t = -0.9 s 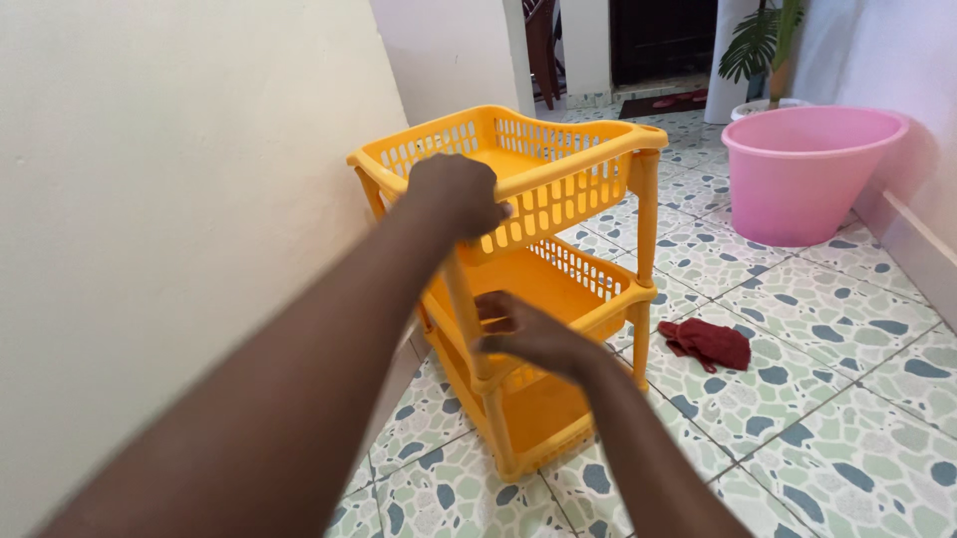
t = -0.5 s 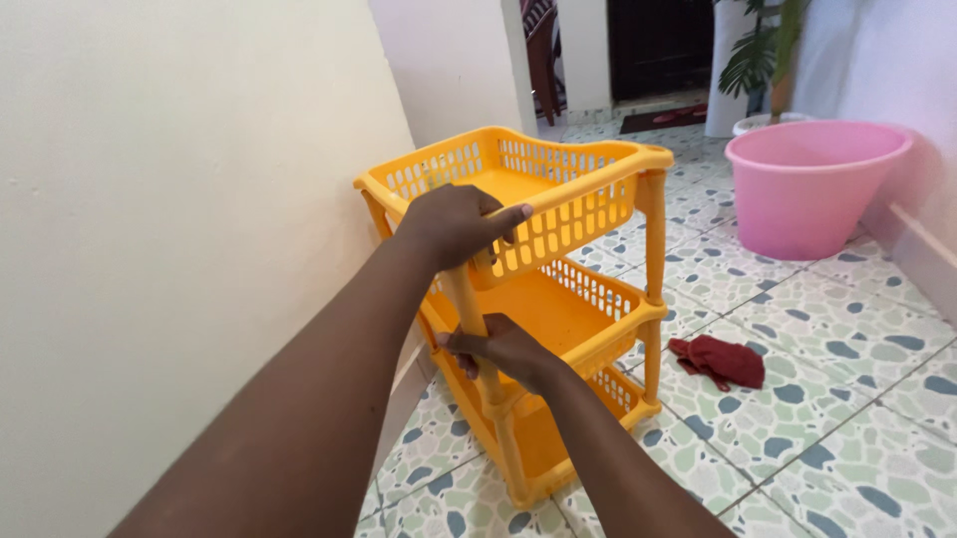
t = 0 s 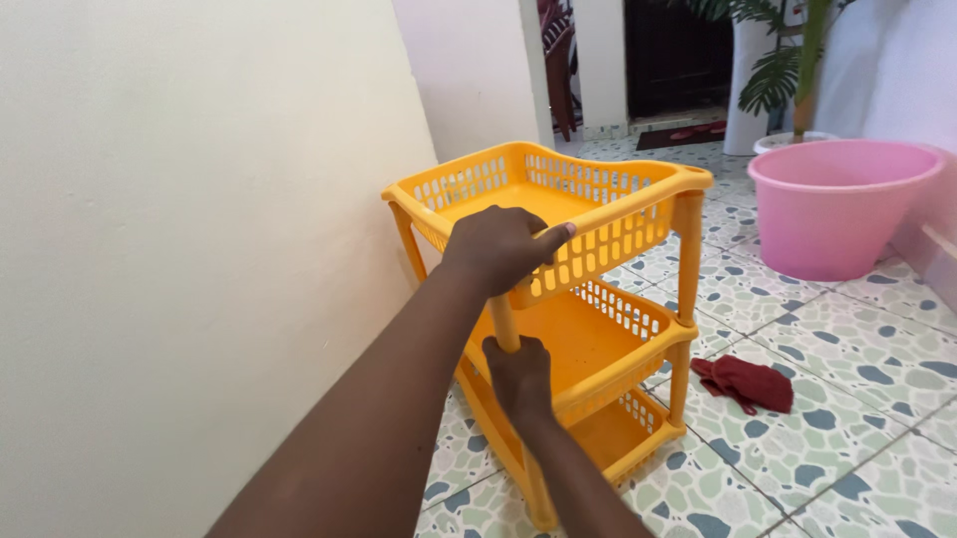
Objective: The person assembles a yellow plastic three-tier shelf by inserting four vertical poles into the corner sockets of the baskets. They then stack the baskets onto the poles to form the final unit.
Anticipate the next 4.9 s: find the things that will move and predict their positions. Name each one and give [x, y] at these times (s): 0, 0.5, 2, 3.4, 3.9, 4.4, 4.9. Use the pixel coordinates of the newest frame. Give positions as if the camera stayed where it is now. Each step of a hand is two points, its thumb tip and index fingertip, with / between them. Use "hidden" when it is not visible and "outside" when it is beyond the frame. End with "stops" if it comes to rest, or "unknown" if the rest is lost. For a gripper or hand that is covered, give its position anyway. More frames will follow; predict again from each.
yellow plastic three-tier shelf: [550, 314] [545, 315] [547, 314] [540, 314] [528, 321] [516, 322] [519, 310]
left hand: [574, 231]/[545, 267] [571, 231]/[539, 269] [549, 268]/[515, 249] [585, 211]/[538, 253] [587, 203]/[536, 236] [590, 215]/[540, 246] [566, 196]/[542, 224]
right hand: [486, 338]/[494, 358] [475, 343]/[493, 357] [518, 321]/[518, 342] [498, 316]/[510, 342] [506, 315]/[518, 328] [513, 332]/[532, 343] [511, 314]/[520, 328]

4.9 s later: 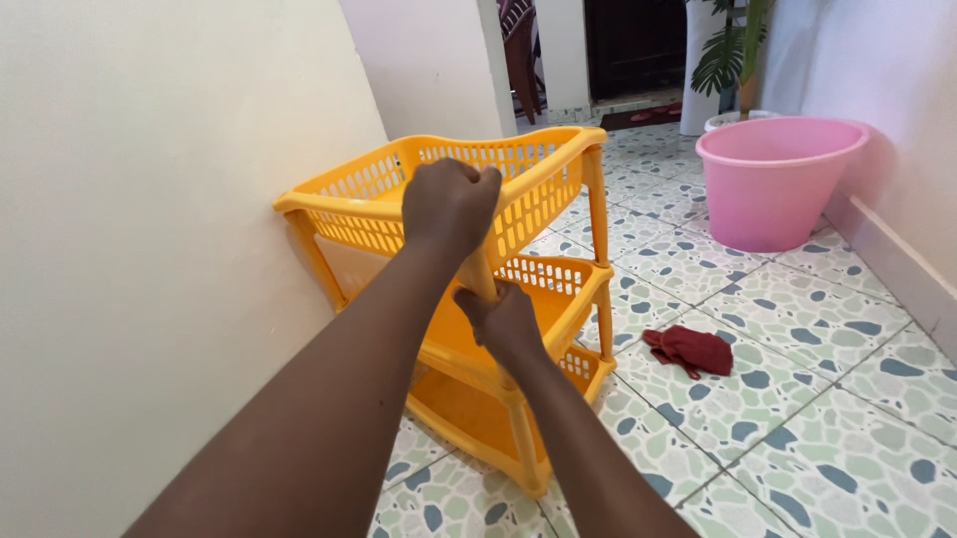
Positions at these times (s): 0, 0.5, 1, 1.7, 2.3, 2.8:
yellow plastic three-tier shelf: [464, 287] [463, 292] [470, 283] [475, 284] [481, 292] [490, 300]
left hand: [499, 171]/[481, 201] [509, 212]/[481, 204] [498, 214]/[487, 202] [497, 215]/[487, 201] [494, 218]/[482, 213] [458, 265]/[462, 211]
right hand: [457, 292]/[468, 306] [461, 310]/[475, 328] [466, 306]/[489, 308] [464, 321]/[485, 337] [462, 318]/[478, 336] [458, 325]/[475, 341]

